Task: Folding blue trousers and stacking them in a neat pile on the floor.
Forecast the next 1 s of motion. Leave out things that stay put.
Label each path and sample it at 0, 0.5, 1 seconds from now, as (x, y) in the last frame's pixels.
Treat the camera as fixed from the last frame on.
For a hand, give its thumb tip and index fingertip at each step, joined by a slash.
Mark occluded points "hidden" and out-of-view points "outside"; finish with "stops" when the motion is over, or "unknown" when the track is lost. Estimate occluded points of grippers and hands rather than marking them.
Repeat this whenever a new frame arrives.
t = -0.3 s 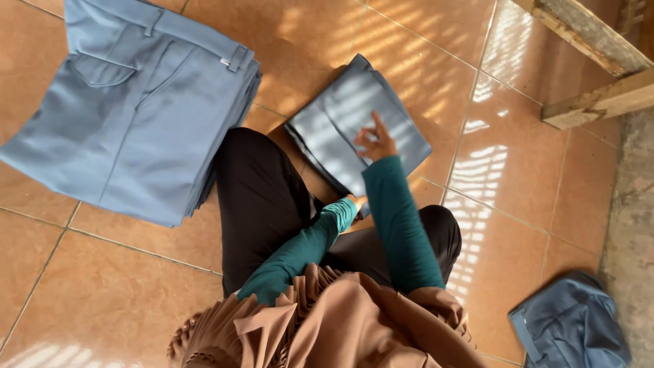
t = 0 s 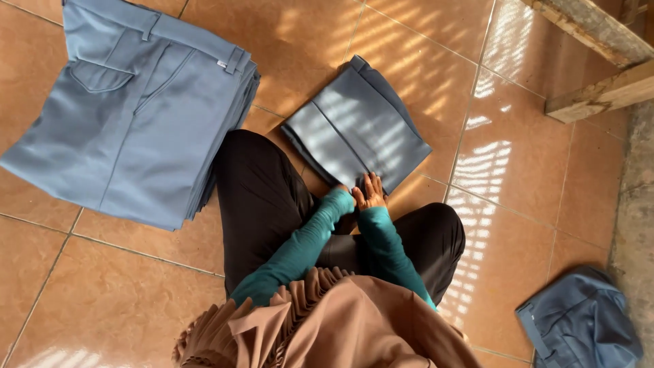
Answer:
folded blue trousers: (357, 127) (364, 124) (355, 95)
left hand: (353, 196)/(345, 188) (321, 132)/(301, 139) (383, 103)/(363, 79)
right hand: (353, 187)/(364, 173) (340, 201)/(366, 174) (362, 197)/(363, 188)

